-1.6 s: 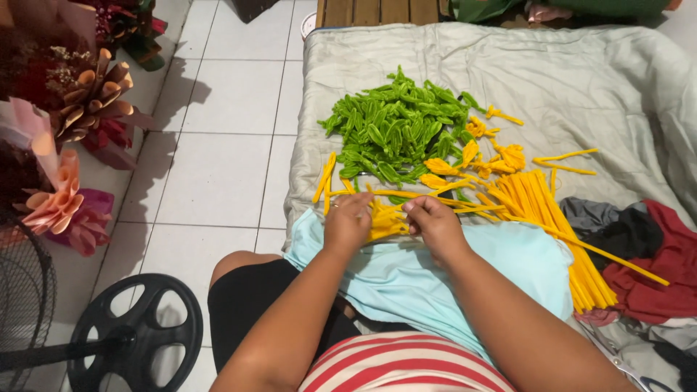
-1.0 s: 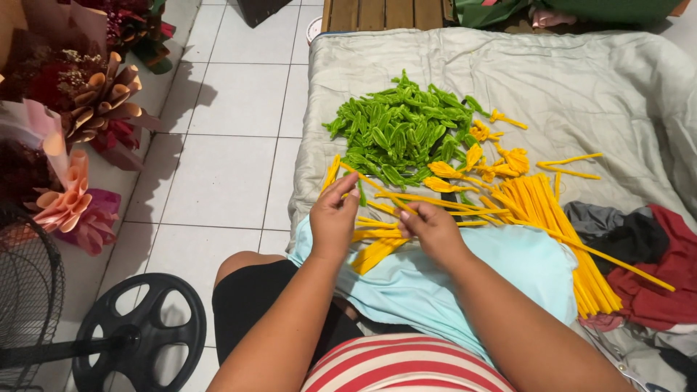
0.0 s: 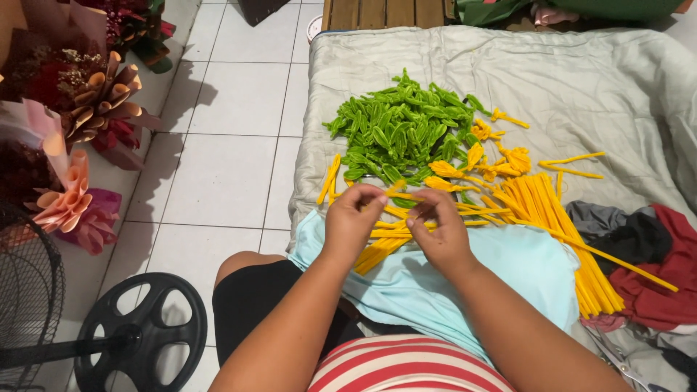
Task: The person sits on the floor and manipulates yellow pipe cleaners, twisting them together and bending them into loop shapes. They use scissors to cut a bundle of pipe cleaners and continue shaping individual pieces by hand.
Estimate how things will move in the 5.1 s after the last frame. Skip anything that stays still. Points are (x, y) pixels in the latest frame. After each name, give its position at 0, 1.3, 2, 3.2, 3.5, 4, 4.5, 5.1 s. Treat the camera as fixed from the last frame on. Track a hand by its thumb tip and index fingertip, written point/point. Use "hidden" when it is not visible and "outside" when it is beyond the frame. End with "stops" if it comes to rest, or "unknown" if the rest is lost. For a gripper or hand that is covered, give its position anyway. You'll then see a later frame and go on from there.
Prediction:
short yellow pipe cleaner: (392, 192) (393, 206) (377, 195) (392, 207) (397, 213) (396, 219) (395, 225) (343, 191)
left hand: (386, 198)/(383, 193) (384, 200)/(386, 205) (391, 211)/(388, 210) (406, 221)/(404, 221) (396, 209)/(398, 208) (381, 194)/(386, 195) (388, 203)/(386, 204) (341, 193)/(327, 190)
right hand: (409, 219)/(415, 194) (395, 227)/(395, 231) (401, 225)/(398, 227) (411, 234)/(409, 244) (413, 235)/(411, 248) (411, 241)/(409, 252) (405, 242)/(403, 252) (419, 206)/(403, 207)

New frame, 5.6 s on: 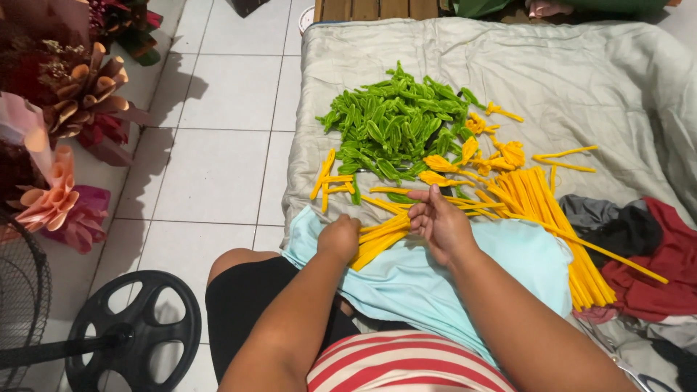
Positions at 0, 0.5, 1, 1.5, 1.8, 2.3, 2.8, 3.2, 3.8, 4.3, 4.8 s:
long yellow pipe cleaner: (470, 207) (470, 207) (412, 214) (383, 153) (399, 62) outside outside outside outside (353, 14) (356, 41)
left hand: (357, 234)/(356, 231) (349, 240)/(344, 240) (350, 223)/(354, 220) (320, 215)/(327, 208) (389, 218)/(389, 217) (412, 195)/(406, 192) (399, 160)/(391, 172) (408, 161)/(399, 172) (424, 168)/(414, 173) (417, 169)/(412, 169) (417, 170)/(420, 171)
right hand: (435, 186)/(409, 194) (400, 213)/(400, 201) (402, 218)/(399, 204) (422, 193)/(413, 186) (421, 164)/(408, 161) (437, 130)/(425, 125) (405, 189)/(411, 155) (414, 168)/(412, 164) (430, 168)/(425, 174) (423, 174)/(417, 186) (428, 185)/(425, 196)

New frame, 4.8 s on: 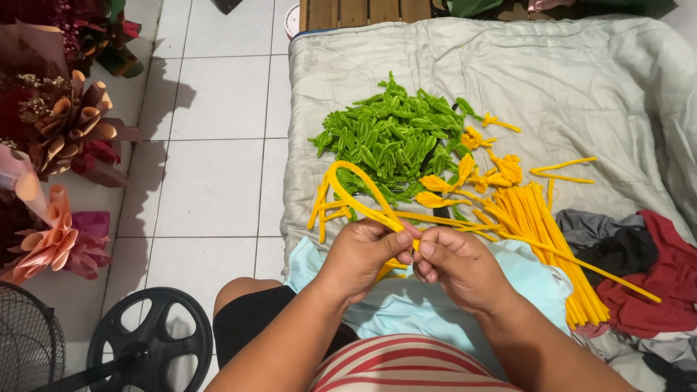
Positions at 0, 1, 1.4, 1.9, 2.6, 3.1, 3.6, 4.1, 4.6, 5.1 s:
long yellow pipe cleaner: (341, 167) (375, 215) (376, 214) (372, 212) (305, 185) (320, 197) stops
long yellow pipe cleaner: (436, 221) (436, 221) (436, 221) (436, 221) (436, 221) (423, 223) (413, 209) (402, 201) (411, 158) (398, 151)
left hand: (412, 235)/(415, 230) (347, 187)/(351, 189) (343, 185)/(354, 192) (333, 184)/(345, 188) (296, 211)/(295, 206) (316, 222)/(315, 220) (365, 222)/(365, 196) (353, 215)/(353, 215) (406, 219)/(406, 212) (409, 215)/(407, 199)
right hand: (424, 246)/(421, 257) (431, 257)/(430, 271) (429, 256)/(429, 269) (427, 239)/(425, 249) (435, 218)/(430, 208) (440, 219)/(440, 218) (423, 212)/(421, 207) (461, 201)/(455, 196) (416, 218)/(418, 215) (417, 219)/(417, 220)

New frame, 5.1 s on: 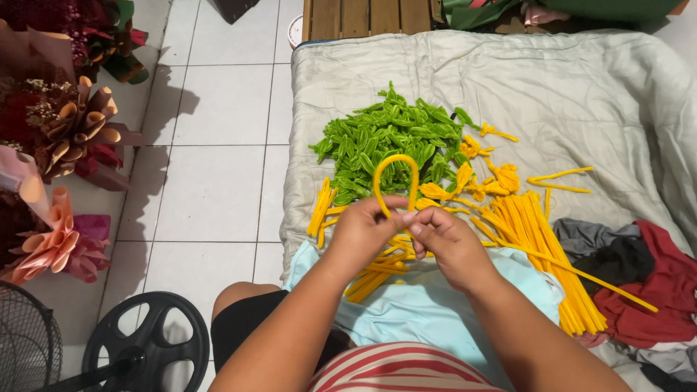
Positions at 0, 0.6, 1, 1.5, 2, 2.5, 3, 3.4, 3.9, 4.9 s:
long yellow pipe cleaner: (396, 158) (382, 164) (387, 164) (423, 154) (387, 137) (399, 136) (392, 145) (413, 148) (428, 177) (400, 189)
left hand: (407, 221)/(405, 205) (414, 223)/(413, 214) (417, 228)/(410, 217) (414, 222)/(408, 207) (412, 215)/(406, 213) (424, 223)/(419, 223) (427, 222)/(425, 222) (433, 233)/(431, 235) (425, 228)/(420, 220) (407, 215)/(412, 216)
right hand: (414, 225)/(415, 225) (413, 232)/(413, 220) (425, 229)/(424, 219) (426, 229)/(427, 222) (420, 237)/(425, 218) (427, 236)/(428, 232) (435, 238)/(434, 235) (440, 250)/(437, 246) (423, 235)/(421, 236) (434, 250)/(430, 259)

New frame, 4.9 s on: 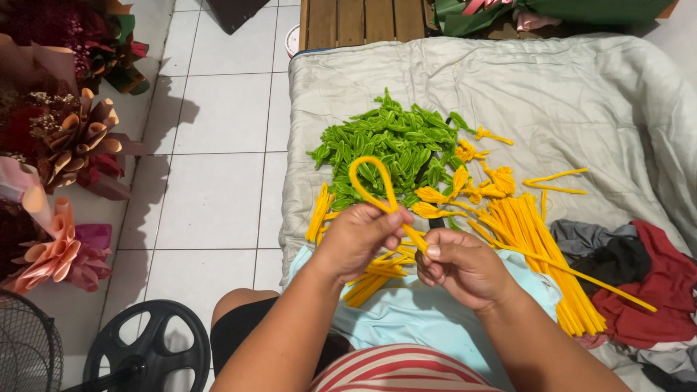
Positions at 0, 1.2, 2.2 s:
long yellow pipe cleaner: (376, 185) (390, 224) (317, 211)
left hand: (401, 217)/(407, 218) (347, 184)/(361, 190) (307, 227)/(305, 225)
right hand: (429, 251)/(425, 259) (436, 261)/(433, 269) (401, 268)/(398, 268)

